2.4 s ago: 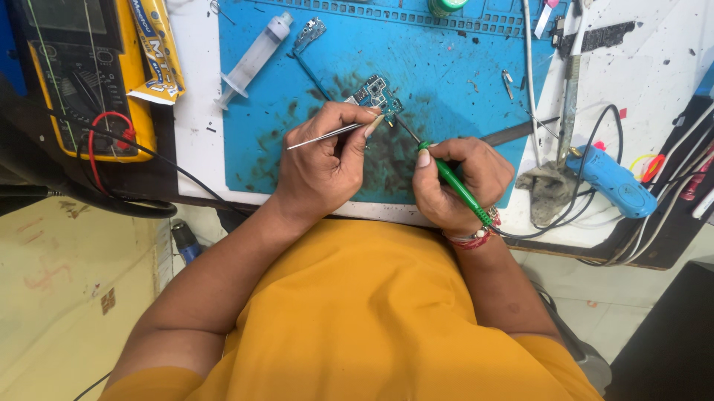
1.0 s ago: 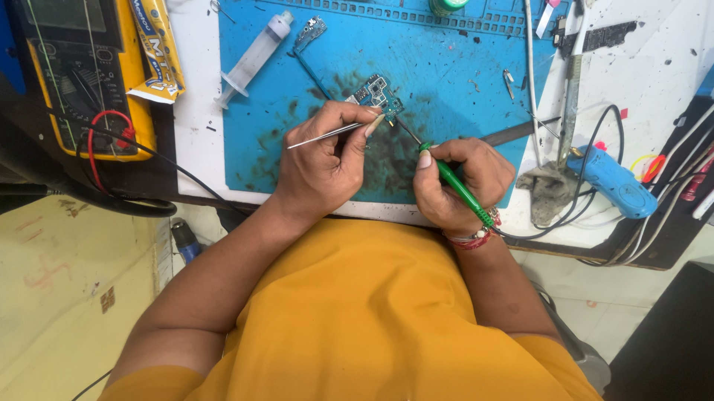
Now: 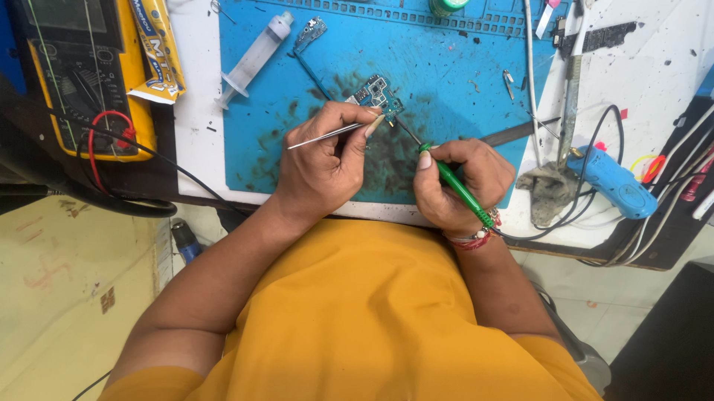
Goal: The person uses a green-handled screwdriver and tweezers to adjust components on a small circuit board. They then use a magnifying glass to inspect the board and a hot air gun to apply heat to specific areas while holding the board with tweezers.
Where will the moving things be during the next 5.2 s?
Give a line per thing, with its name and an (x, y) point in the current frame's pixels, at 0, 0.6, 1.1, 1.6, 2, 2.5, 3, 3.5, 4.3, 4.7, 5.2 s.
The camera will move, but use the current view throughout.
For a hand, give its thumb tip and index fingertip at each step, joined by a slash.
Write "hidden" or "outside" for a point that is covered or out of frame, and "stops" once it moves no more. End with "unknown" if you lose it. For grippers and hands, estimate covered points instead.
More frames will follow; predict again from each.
green-handled soldering iron: (452, 178) (453, 177) (448, 182) (452, 178) (450, 179) (450, 179) (453, 177) (458, 178) (534, 197) outside outside
small blue circuit board: (376, 95) (377, 95) (376, 94) (376, 94) (376, 95) (377, 95) (378, 95) (379, 96) (421, 123) (467, 124) (460, 115)
left hand: (370, 123)/(367, 116) (370, 123)/(367, 115) (371, 124)/(368, 116) (370, 123)/(367, 116) (371, 123)/(368, 116) (371, 123)/(368, 115) (371, 122)/(368, 114) (371, 121)/(368, 114) (374, 121)/(377, 111) (387, 119)/(386, 111) (383, 115)/(384, 104)
right hand: (429, 152)/(438, 155) (428, 150)/(437, 153) (425, 153)/(436, 155) (426, 151)/(437, 155) (426, 151)/(436, 155) (426, 151)/(437, 154) (428, 149)/(437, 152) (435, 146)/(446, 151) (516, 164)/(523, 164) outside outside

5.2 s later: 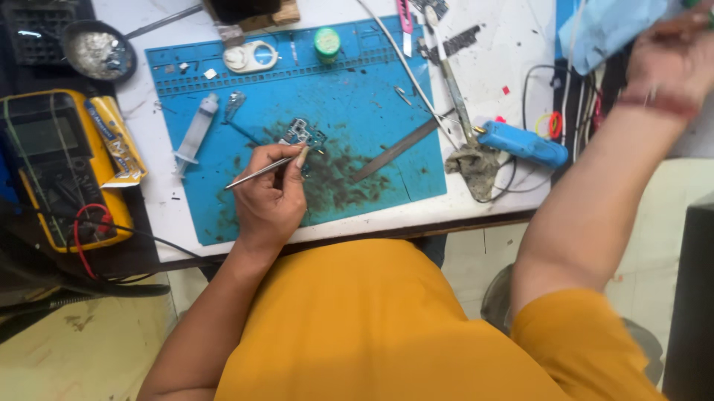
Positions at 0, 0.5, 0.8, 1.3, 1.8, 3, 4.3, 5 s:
metal tweezers: (263, 170) (298, 191) (423, 158) (422, 162) (419, 166) (375, 162) (365, 174) (365, 175)
white magnifying loupe: (250, 57) (250, 57) (250, 57) (250, 66) (236, 68) (273, 147) (267, 145) (267, 146)
left hand: (299, 157)/(296, 148) (337, 180)/(320, 165) (316, 159)/(305, 139) (255, 83)/(242, 52) (251, 90)/(223, 75) (308, 172)/(291, 149) stops
right hand: outside/(706, 8) (328, 184)/(324, 147) (385, 154)/(386, 137) (375, 144)/(377, 130) (376, 144)/(378, 132) (349, 148)/(347, 134) (336, 157)/(336, 149) (334, 157)/(335, 149)

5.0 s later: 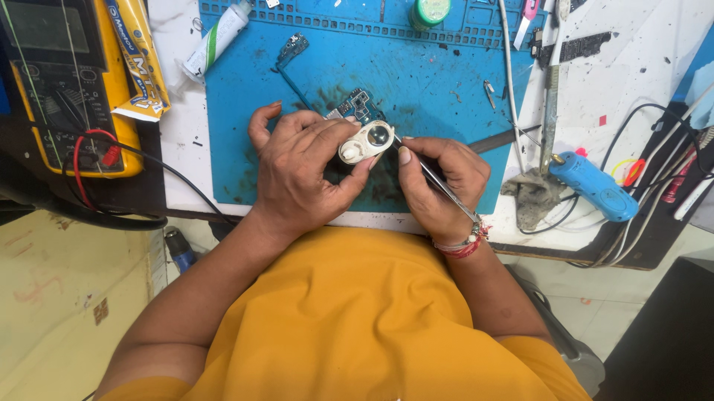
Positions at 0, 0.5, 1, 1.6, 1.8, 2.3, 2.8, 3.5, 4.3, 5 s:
metal tweezers: (436, 179) (436, 179) (436, 180) (436, 178) (436, 179) (436, 179) (436, 179) (444, 178) (440, 193) (465, 164)
small blue circuit board: (356, 106) (356, 106) (356, 106) (356, 106) (356, 106) (356, 106) (356, 106) (356, 106) (356, 106) (371, 87)
white magnifying loupe: (366, 143) (365, 142) (366, 143) (366, 143) (367, 143) (366, 142) (365, 142) (367, 143) (352, 60) (352, 60)
right hand: (406, 150)/(410, 141) (406, 150)/(409, 142) (406, 150)/(409, 142) (406, 149)/(409, 140) (406, 149)/(410, 140) (407, 148)/(411, 141) (406, 151)/(409, 143) (419, 147)/(421, 143) (421, 170)/(431, 164) (454, 151)/(458, 127)

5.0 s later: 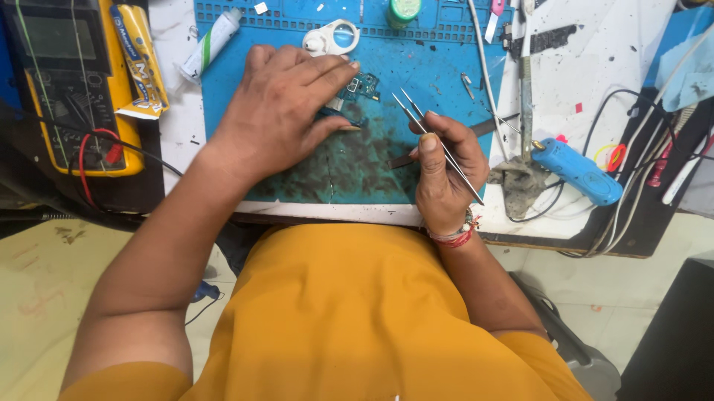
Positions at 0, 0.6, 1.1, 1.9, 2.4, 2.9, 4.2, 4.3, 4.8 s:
metal tweezers: (441, 149) (437, 150) (436, 141) (424, 139) (332, 139) (329, 129) (345, 128) (347, 129) (469, 102)
small blue circuit board: (354, 88) (346, 109) (340, 115) (326, 121) (319, 141) (300, 130) (310, 126) (313, 125) (311, 118)
black and yellow hot air gun: hidden hidden hidden outside outside outside (71, 177) (135, 189) (159, 172)
left hand: (345, 128)/(352, 68) (353, 149)/(339, 99) (338, 159)/(337, 118) (20, 204)/(2, 184) (55, 188)/(30, 176) outside (18, 231)/(14, 218) (84, 198)/(62, 192) (166, 128)/(169, 151)
right hand: (429, 137)/(432, 117) (418, 137)/(425, 124) (406, 132)/(415, 115) (399, 131)/(409, 115) (341, 153)/(311, 126) (300, 145)/(308, 120) (329, 156)/(325, 120) (325, 153)/(323, 115) (424, 100)/(427, 75)

